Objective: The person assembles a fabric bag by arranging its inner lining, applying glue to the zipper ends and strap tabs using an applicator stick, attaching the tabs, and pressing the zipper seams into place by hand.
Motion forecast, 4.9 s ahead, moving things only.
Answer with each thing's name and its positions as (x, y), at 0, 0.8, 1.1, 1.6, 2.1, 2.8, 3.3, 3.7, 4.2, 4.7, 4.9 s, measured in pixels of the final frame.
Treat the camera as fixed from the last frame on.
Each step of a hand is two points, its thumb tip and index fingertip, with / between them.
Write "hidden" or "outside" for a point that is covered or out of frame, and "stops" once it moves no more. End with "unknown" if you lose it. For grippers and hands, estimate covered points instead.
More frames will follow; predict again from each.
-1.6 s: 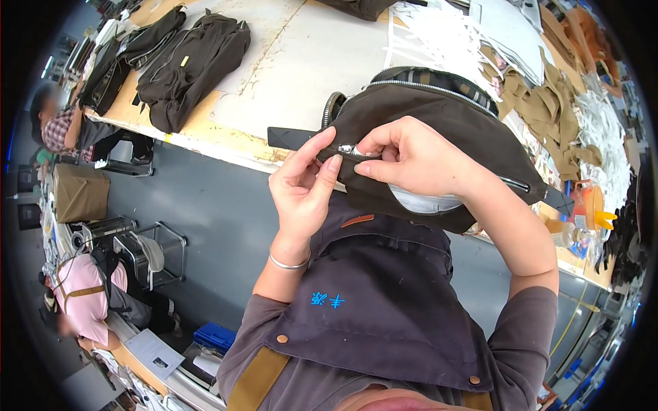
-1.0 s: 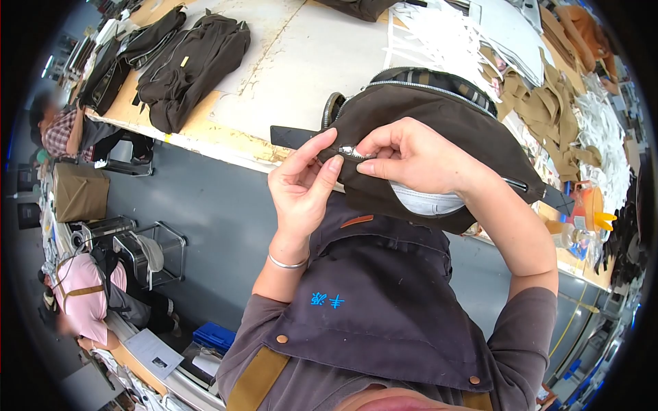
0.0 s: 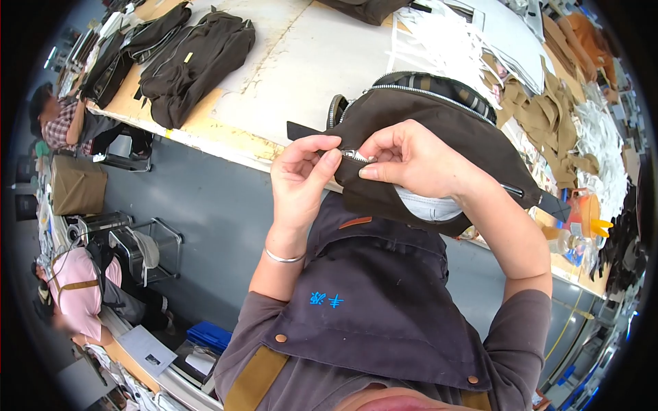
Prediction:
dark olive zippered fabric bag: (432, 147) (431, 147) (431, 147) (430, 152) (425, 155) (420, 157) (415, 155) (411, 151) (393, 32) outside outside
left hand: (336, 159)/(331, 134) (334, 152)/(332, 134) (337, 153)/(334, 132) (322, 119)/(325, 97) (306, 112)/(313, 94) (319, 116)/(316, 97) (319, 118)/(319, 100) (296, 116)/(304, 95) outside outside (295, 8)/outside
right hand: (363, 176)/(359, 163) (369, 178)/(368, 170) (382, 177)/(374, 161) (519, 171)/(525, 169) (523, 162)/(523, 162) (549, 173)/(552, 170) (529, 189)/(526, 182) (538, 192)/(531, 185) (540, 15)/(527, 20) outside outside

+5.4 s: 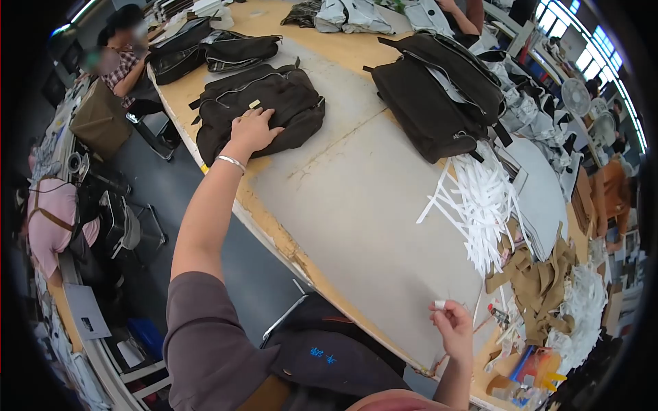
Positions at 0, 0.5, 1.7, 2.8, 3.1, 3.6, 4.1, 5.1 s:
dark olive bag with plaid lining: (259, 115) (240, 32) (425, 329) (429, 369) (426, 330) (416, 344) (417, 326) (435, 325)
left hand: (280, 128)/(270, 111) (192, 32)/(189, 33) (334, 307)/(317, 280) (280, 297)/(308, 294) (329, 289)/(351, 287) (342, 305)/(369, 294) (330, 318)/(353, 308) (362, 355)/(382, 316)
right hand: (434, 315)/(438, 303) (436, 344)/(448, 338) (483, 357)/(509, 352) (534, 401)/(541, 376) (519, 359)/(522, 346) (411, 372)/(422, 361) (445, 341)/(449, 342) (357, 338)/(353, 323)

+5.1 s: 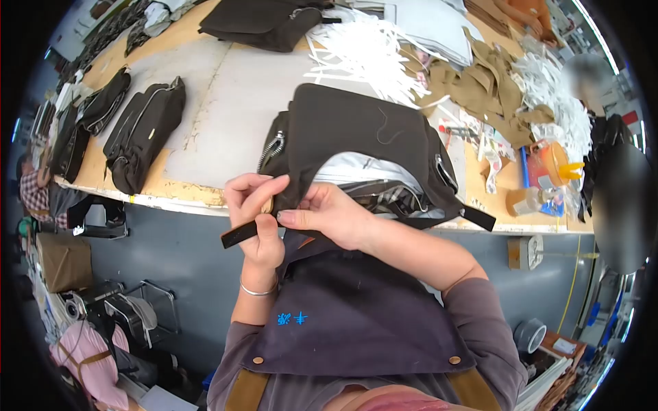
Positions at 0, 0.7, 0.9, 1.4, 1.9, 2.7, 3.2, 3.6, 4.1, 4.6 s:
dark olive bag with plaid lining: (360, 159) (306, 196) (321, 192) (328, 184) (343, 172) (314, 155) (321, 160) (321, 156) (321, 153) (323, 151)
left hand: (266, 219)/(280, 177) (244, 208)/(248, 189) (279, 177)/(270, 187) (276, 158)/(266, 179) (283, 154)/(273, 171) (220, 187)/(245, 169) (214, 202)/(235, 178) (201, 202)/(221, 184) (293, 225)/(273, 217) (268, 200)/(263, 201)
right hand: (283, 217)/(273, 207) (301, 239)/(283, 203) (300, 244)/(285, 208) (304, 219)/(295, 201) (306, 208)/(298, 195) (266, 190)/(252, 188) (329, 205)/(324, 189) (338, 177)/(337, 167) (339, 176)/(336, 166) (362, 169)/(363, 159)

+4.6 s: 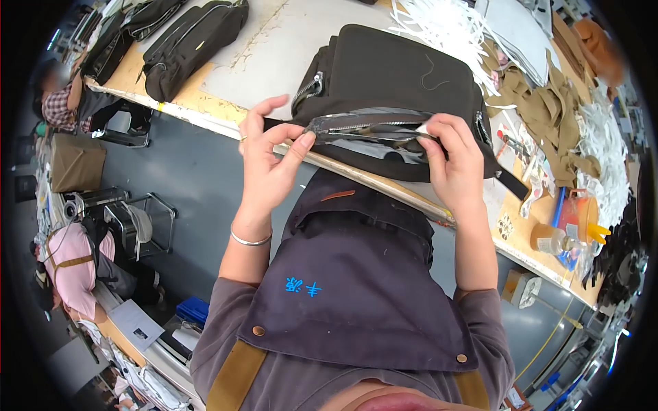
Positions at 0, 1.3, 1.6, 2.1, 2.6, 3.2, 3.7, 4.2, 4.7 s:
dark olive bag with plaid lining: (389, 106) (383, 108) (373, 111) (370, 119) (353, 128) stops
left hand: (313, 138)/(306, 137) (321, 159)/(315, 149) (301, 169)/(311, 134) (295, 143)/(305, 131) (301, 174)/(292, 151) (289, 171)/(288, 151) (285, 162)/(290, 161) (270, 156)/(280, 151) (283, 167)/(284, 156)
right hand: (422, 140)/(427, 130) (338, 167)/(333, 148) (335, 167)/(328, 146) (329, 184)/(324, 165) (322, 177)/(306, 153) (312, 183)/(304, 157) (329, 150)/(317, 153) (308, 171)/(306, 155) (307, 171)/(303, 154)

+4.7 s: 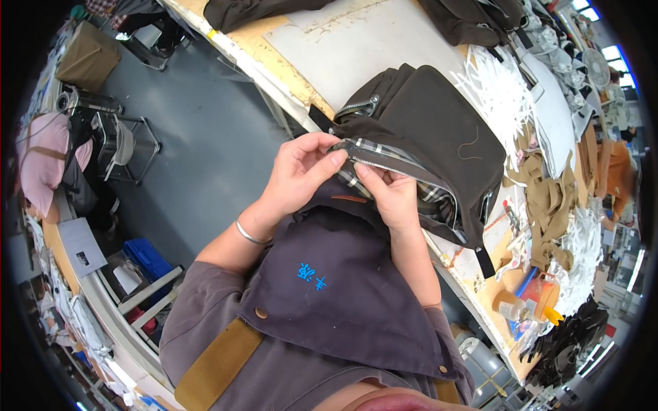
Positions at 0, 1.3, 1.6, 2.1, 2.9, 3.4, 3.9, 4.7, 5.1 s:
dark olive bag with plaid lining: (424, 152) (431, 135) (417, 104) (419, 99) (510, 197) (499, 209) (489, 204) (487, 216) (475, 214)
left hand: (343, 155)/(347, 144) (332, 114)/(325, 110) (289, 103)/(291, 93) (294, 107)/(299, 96) (439, 82)/(454, 86) (469, 113)/(484, 108) (443, 141)/(451, 130) (431, 123)/(454, 119) (442, 135)/(457, 131)
right hand: (360, 168)/(362, 151) (376, 143)/(375, 137) (360, 114)/(352, 118) (385, 119)/(386, 112) (528, 178)/(539, 165) (461, 166)/(445, 148) (458, 167)/(438, 143) (467, 257)/(470, 240) (444, 204)/(427, 212)

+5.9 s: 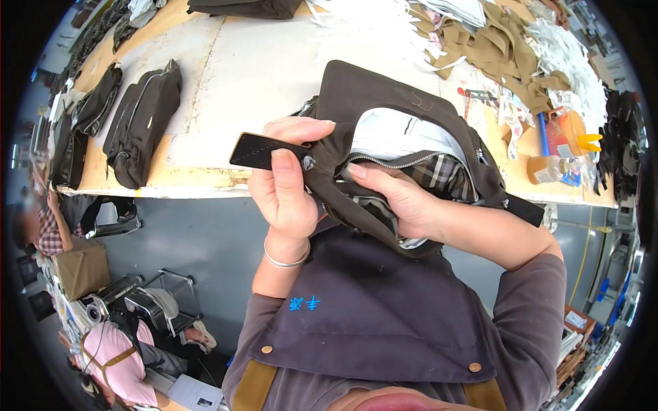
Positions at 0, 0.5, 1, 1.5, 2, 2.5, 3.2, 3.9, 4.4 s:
dark olive bag with plaid lining: (403, 159) (394, 153) (395, 151) (393, 151) (397, 151) (392, 143) (404, 138) (410, 134) (404, 132)
left hand: (276, 154)/(317, 129) (237, 150)/(288, 117) (233, 150)/(278, 107) (226, 152)/(266, 106) (232, 144)/(271, 97) (246, 122)/(284, 86) (242, 113)/(267, 71) (253, 131)/(298, 86) (249, 136)/(286, 92)
right hand: (353, 168)/(332, 175) (347, 155)/(328, 167) (332, 154)/(317, 165) (324, 144)/(307, 155) (319, 149)/(304, 155) (307, 143)/(298, 137) (321, 124)/(301, 118) (328, 119)/(308, 134) (322, 137)/(306, 138)

